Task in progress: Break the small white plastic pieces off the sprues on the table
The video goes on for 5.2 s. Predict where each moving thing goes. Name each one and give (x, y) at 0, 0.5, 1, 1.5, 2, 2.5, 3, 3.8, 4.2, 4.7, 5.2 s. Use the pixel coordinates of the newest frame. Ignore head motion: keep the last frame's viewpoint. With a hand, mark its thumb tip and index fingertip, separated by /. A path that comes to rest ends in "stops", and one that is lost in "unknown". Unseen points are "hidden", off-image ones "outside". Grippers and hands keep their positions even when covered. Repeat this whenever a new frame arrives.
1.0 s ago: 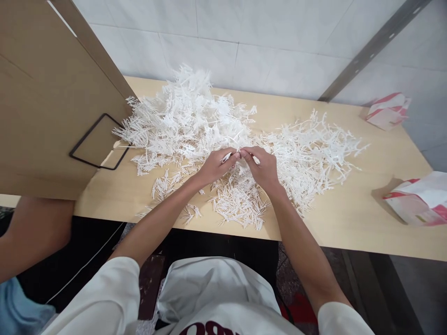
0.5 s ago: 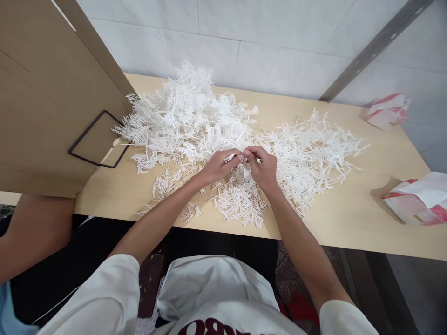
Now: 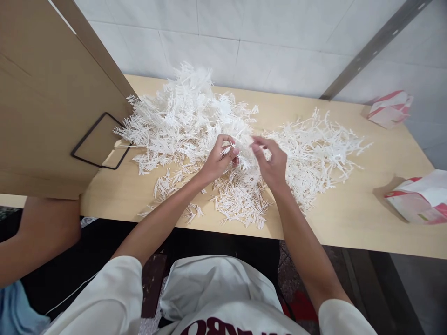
left hand: (240, 149)/(235, 145) (240, 151)/(239, 150) (240, 152)/(241, 147) (239, 148)/(239, 149) (241, 153)/(238, 158) (234, 141)/(233, 148) (241, 156)/(238, 158) (240, 150)/(236, 153) (235, 143)/(231, 153) (243, 154)/(240, 143) (248, 160)/(240, 147)
right hand: (255, 148)/(252, 139) (238, 157)/(239, 156) (240, 154)/(241, 156) (240, 155)/(242, 146) (240, 156)/(241, 161) (271, 140)/(268, 132) (240, 160)/(241, 158) (241, 153)/(242, 152) (245, 149)/(243, 156) (269, 140)/(265, 135) (245, 151)/(245, 149)

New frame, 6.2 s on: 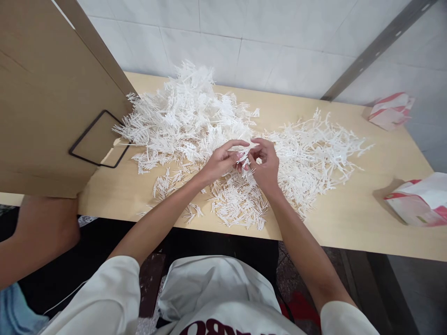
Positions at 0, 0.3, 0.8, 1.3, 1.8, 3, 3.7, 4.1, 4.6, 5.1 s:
white plastic sprue with small pieces: (243, 159) (241, 158) (243, 157) (241, 156) (239, 161) (240, 168) (237, 163) (239, 164) stops
left hand: (245, 155)/(249, 146) (243, 158)/(249, 151) (246, 154)/(240, 150) (242, 151)/(243, 147) (243, 157)/(245, 150) (246, 155)/(240, 159) (237, 151)/(235, 151) (239, 149)/(236, 151) (244, 155)/(237, 158) (239, 150)/(236, 152)
right hand: (248, 152)/(250, 142) (248, 152)/(249, 145) (255, 152)/(246, 146) (249, 151)/(244, 149) (242, 155)/(243, 150) (239, 158)/(241, 162) (247, 149)/(247, 157) (259, 144)/(260, 147) (238, 161)/(239, 161) (254, 147)/(252, 154)

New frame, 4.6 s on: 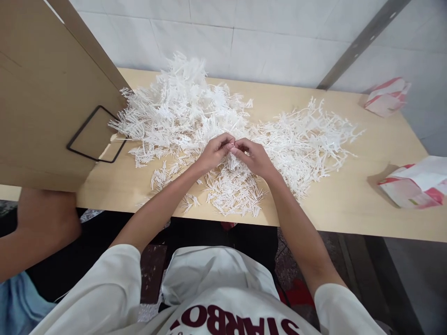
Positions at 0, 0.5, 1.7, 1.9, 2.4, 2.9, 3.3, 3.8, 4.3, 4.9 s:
right hand: (231, 150)/(233, 151) (246, 135)/(245, 143) (228, 150)/(232, 145) (233, 144)/(235, 145) (237, 140)/(238, 142) (238, 140)/(239, 143) (236, 143)/(237, 144) (248, 133)/(246, 145) (236, 141)/(239, 150) (270, 125)/(260, 128)

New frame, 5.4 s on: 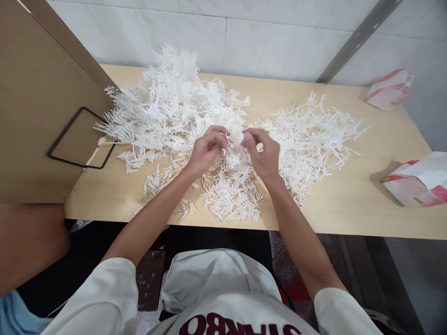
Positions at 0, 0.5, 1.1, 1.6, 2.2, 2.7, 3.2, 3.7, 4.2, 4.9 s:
white plastic sprue with small pieces: (230, 154) (221, 159) (238, 156) (234, 157) (233, 158) (226, 154) (227, 163) (228, 161) (229, 162) (226, 159)
left hand: (229, 145)/(226, 148) (212, 125)/(211, 130) (236, 153)/(236, 140) (231, 141)/(227, 144) (236, 147)/(231, 147) (228, 139)/(226, 139) (235, 149)/(236, 149) (236, 147)/(234, 149) (237, 151)/(239, 149) (233, 143)/(231, 144)
right hand: (246, 138)/(241, 130) (225, 177)/(219, 149) (244, 136)/(243, 133) (239, 142)/(239, 144) (245, 138)/(243, 131) (246, 134)/(240, 132) (234, 144)/(234, 145) (242, 137)/(236, 139) (238, 142)/(238, 146) (239, 144)/(235, 142)

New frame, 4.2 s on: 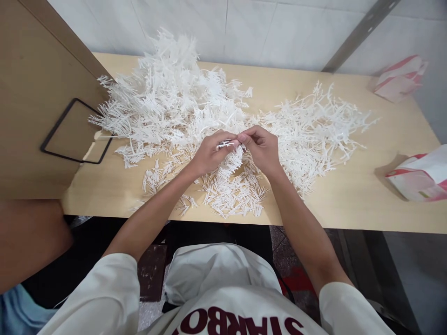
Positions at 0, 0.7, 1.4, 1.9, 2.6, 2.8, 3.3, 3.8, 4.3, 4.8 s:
left hand: (240, 144)/(242, 143) (235, 136)/(233, 138) (237, 140)/(235, 139) (233, 136)/(231, 142) (235, 137)/(232, 138) (238, 141)/(229, 145) (237, 141)/(237, 143) (237, 140)/(234, 141) (235, 138)/(232, 139) (235, 137)/(236, 137)
right hand: (241, 135)/(241, 139) (242, 137)/(237, 135) (234, 143)/(235, 139) (235, 140)/(231, 146) (237, 138)/(232, 141) (239, 138)/(231, 135) (247, 129)/(240, 133) (236, 138)/(234, 138) (241, 132)/(235, 137) (248, 128)/(237, 127)

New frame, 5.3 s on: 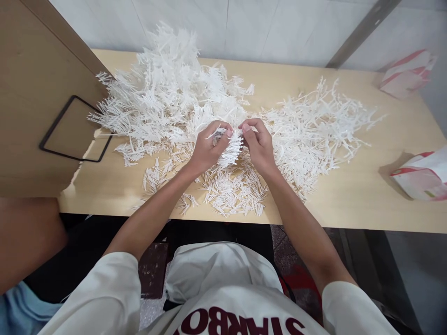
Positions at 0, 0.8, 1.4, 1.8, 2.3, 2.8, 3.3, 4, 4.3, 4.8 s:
left hand: (232, 131)/(232, 132) (233, 131)/(233, 133) (240, 139)/(234, 141) (243, 142)/(239, 143) (242, 139)/(237, 139) (240, 137)/(238, 138) (237, 135)/(233, 140) (235, 132)/(229, 138) (235, 134)/(230, 140) (231, 130)/(226, 136)
right hand: (246, 126)/(239, 128) (253, 125)/(244, 138) (241, 132)/(237, 132) (242, 133)/(239, 137) (250, 124)/(244, 127) (254, 123)/(243, 126) (234, 140)/(232, 141) (243, 131)/(234, 135) (236, 138)/(234, 147) (234, 140)/(233, 143)

